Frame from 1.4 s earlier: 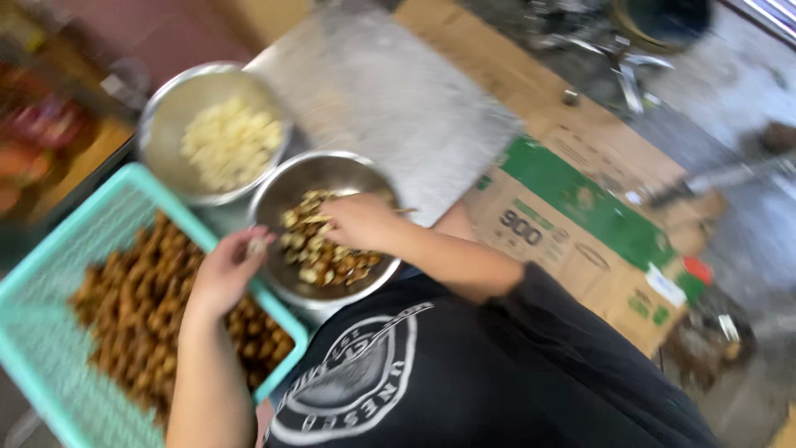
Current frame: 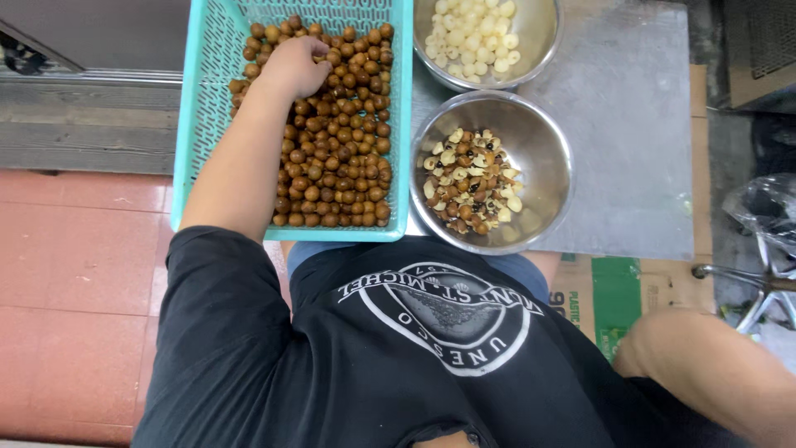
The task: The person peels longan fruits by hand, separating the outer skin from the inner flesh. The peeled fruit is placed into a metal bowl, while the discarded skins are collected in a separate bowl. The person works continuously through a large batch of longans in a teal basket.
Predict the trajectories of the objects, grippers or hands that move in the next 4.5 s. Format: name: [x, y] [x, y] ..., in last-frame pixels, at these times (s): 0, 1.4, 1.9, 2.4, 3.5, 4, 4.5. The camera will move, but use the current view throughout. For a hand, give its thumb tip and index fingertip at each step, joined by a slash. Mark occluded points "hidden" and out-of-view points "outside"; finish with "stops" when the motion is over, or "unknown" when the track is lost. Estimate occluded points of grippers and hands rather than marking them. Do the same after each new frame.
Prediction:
thin wooden stick: hidden hidden [586, 152] hidden [539, 165] [525, 158] [513, 153]
longan fruit: hidden [378, 110] [465, 99] [466, 133] [469, 136] [468, 129] [472, 129]
left hand: [326, 67]/[322, 51] [390, 116]/[387, 101] [448, 103]/[462, 82] [463, 143]/[477, 116] [460, 133]/[471, 130] [459, 122]/[469, 128] [463, 129]/[479, 114]
right hand: outside/[758, 326] [743, 250]/[758, 254] [591, 151]/[588, 125] [506, 157]/[500, 126] [489, 151]/[477, 122] [485, 144]/[479, 116] [503, 155]/[509, 132]

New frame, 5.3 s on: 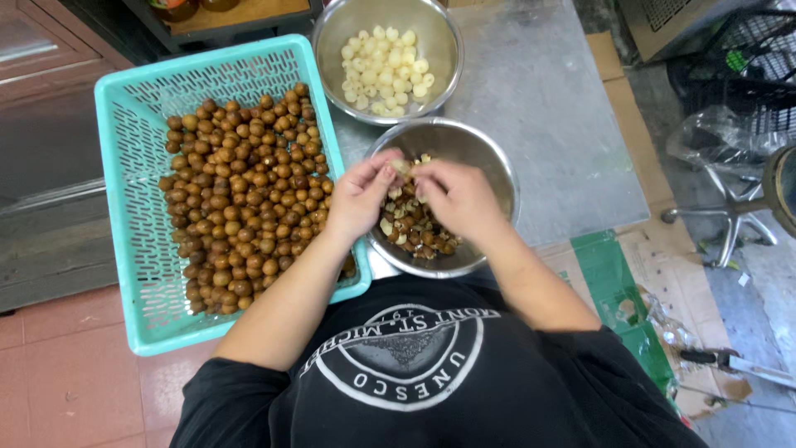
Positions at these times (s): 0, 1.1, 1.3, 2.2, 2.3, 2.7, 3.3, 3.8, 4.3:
thin wooden stick: [433, 185] [424, 180] [426, 181] [447, 200] [449, 201] [462, 193] [417, 201] [447, 195] [422, 171]
longan fruit: [399, 168] [393, 164] [395, 168] [389, 177] [389, 183] [396, 179] [399, 199] [398, 175] [409, 174]
left hand: [394, 175]/[401, 158] [397, 174]/[395, 154] [396, 176]/[395, 157] [378, 166]/[391, 176] [378, 161]/[392, 185] [392, 176]/[397, 171] [389, 177]/[396, 204] [391, 180]/[396, 177] [402, 187]/[406, 168]
right hand: [422, 183]/[415, 174] [418, 180]/[414, 173] [416, 181]/[412, 172] [405, 192]/[408, 187] [403, 197]/[408, 191] [414, 187]/[418, 183] [415, 203]/[412, 208] [431, 199]/[429, 199] [418, 175]/[418, 166]

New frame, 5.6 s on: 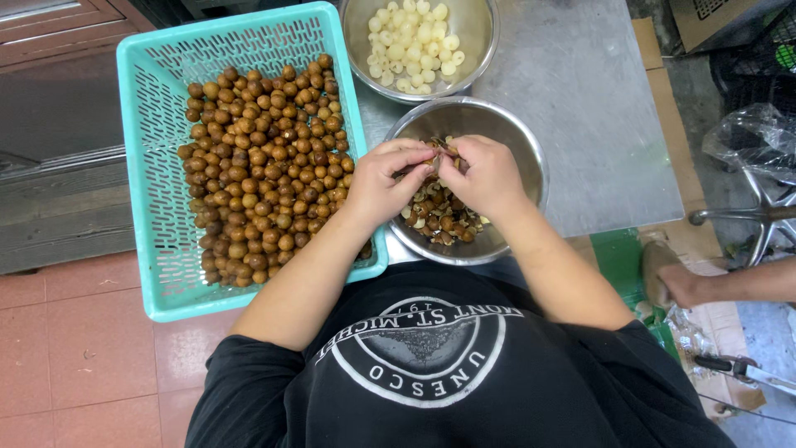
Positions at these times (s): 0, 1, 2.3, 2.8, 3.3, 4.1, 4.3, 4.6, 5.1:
thin wooden stick: [453, 154] hidden hidden hidden hidden hidden hidden [453, 164] [439, 170]
longan fruit: [437, 158] [427, 144] [456, 58] hidden hidden hidden hidden hidden hidden
longan fruit: hidden hidden hidden hidden [387, 137] [405, 155] [403, 163] [423, 175] [411, 154]
left hand: [428, 169]/[431, 153] [428, 155]/[418, 137] [392, 120]/[397, 108] [331, 117]/[331, 102] [376, 136]/[391, 121] [399, 151]/[415, 148] [403, 154]/[413, 168] [415, 176]/[429, 174] [404, 161]/[413, 135]
right hand: [445, 156]/[449, 151] [443, 167]/[429, 129] [459, 82]/[453, 44] [443, 160]/[436, 147] [424, 171]/[399, 134] [424, 169]/[408, 143] [427, 174]/[412, 150] [457, 165]/[450, 136] [445, 175]/[437, 165]

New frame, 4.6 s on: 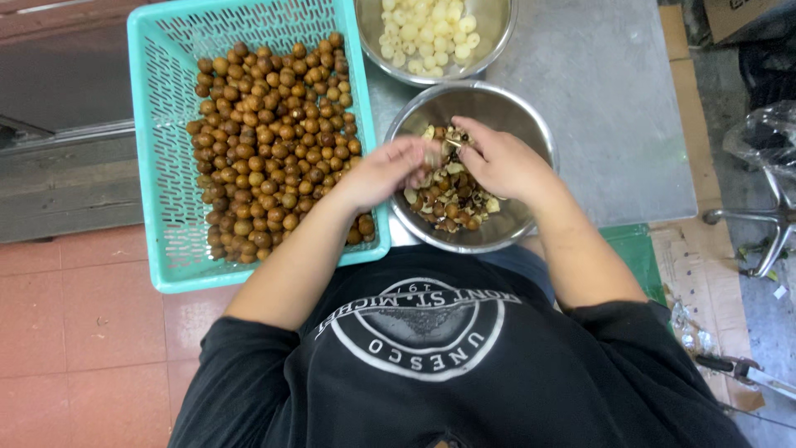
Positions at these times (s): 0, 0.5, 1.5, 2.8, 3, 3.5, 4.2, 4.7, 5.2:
thin wooden stick: [463, 146] [449, 151] [495, 169] [524, 156] [479, 154] [461, 138] [469, 149] stops
longan fruit: [432, 157] [421, 133] [426, 143] [432, 149] [431, 148] [439, 150] [438, 148] [420, 132] [435, 147]
left hand: [424, 157]/[437, 156] [413, 140]/[423, 114] [418, 147]/[420, 140] [425, 161]/[436, 130] [427, 160]/[437, 124] [428, 152]/[441, 137] [429, 156]/[433, 136] [409, 140]/[416, 120] [422, 148]/[427, 129]
right hand: [466, 147]/[460, 117] [454, 156]/[446, 146] [445, 155]/[445, 148] [469, 152]/[469, 142] [441, 153]/[438, 139] [452, 141]/[458, 133] [446, 144]/[445, 134] [452, 158]/[454, 141] [436, 152]/[435, 131]

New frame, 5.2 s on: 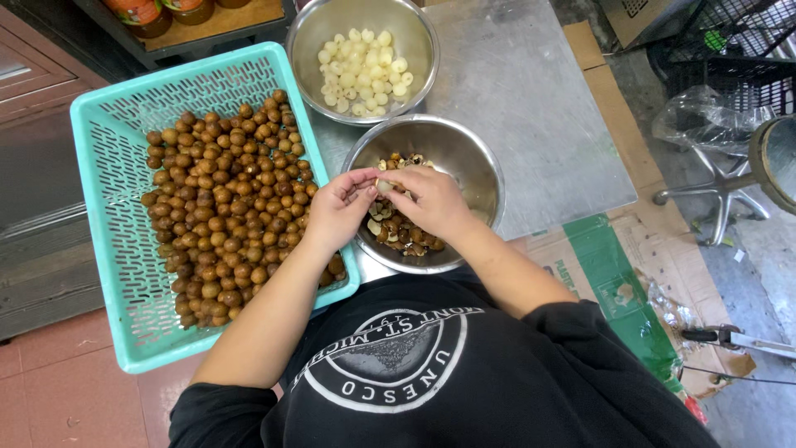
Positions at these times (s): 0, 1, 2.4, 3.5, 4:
thin wooden stick: [412, 183] [416, 188] [430, 39] [575, 165] [578, 167]
left hand: [374, 189]/[376, 170] [375, 186]/[386, 183] [391, 203]/[394, 193] [392, 216]/[392, 199] [387, 209]/[390, 196]
right hand: [385, 193]/[380, 173] [392, 204]/[389, 183] [412, 60]/[427, 32] [538, 144]/[566, 129] [538, 143]/[557, 136]

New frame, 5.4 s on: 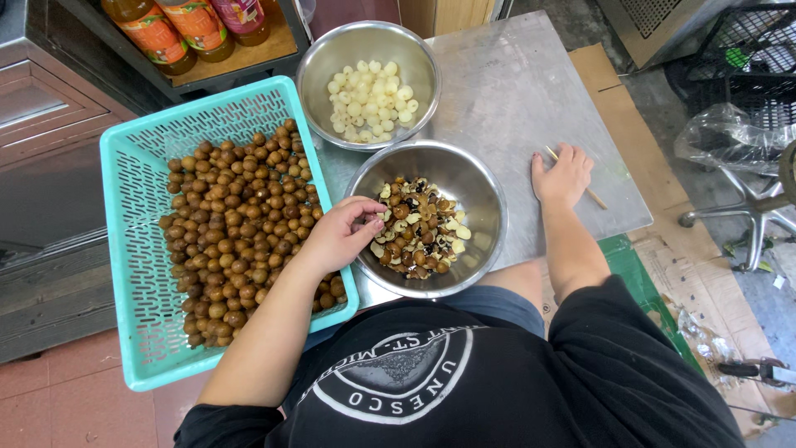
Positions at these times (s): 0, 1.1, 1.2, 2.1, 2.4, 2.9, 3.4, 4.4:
thin wooden stick: [576, 178] [576, 178] [576, 178] [556, 210] [529, 232] [547, 236] [488, 244] [509, 266]
left hand: [380, 225]/[384, 212] [387, 233]/[388, 217] [388, 235]/[391, 220] [321, 281]/[313, 223] [287, 217]/[264, 165] [205, 165]/[181, 152] [251, 257]/[256, 241] [237, 234]/[244, 248]
right hand: [536, 158]/[560, 146] [537, 162]/[563, 152] [539, 162]/[566, 151] [529, 204]/[551, 168] [504, 232]/[521, 191] [518, 238]/[541, 201] [459, 250]/[480, 202] [482, 268]/[502, 218]

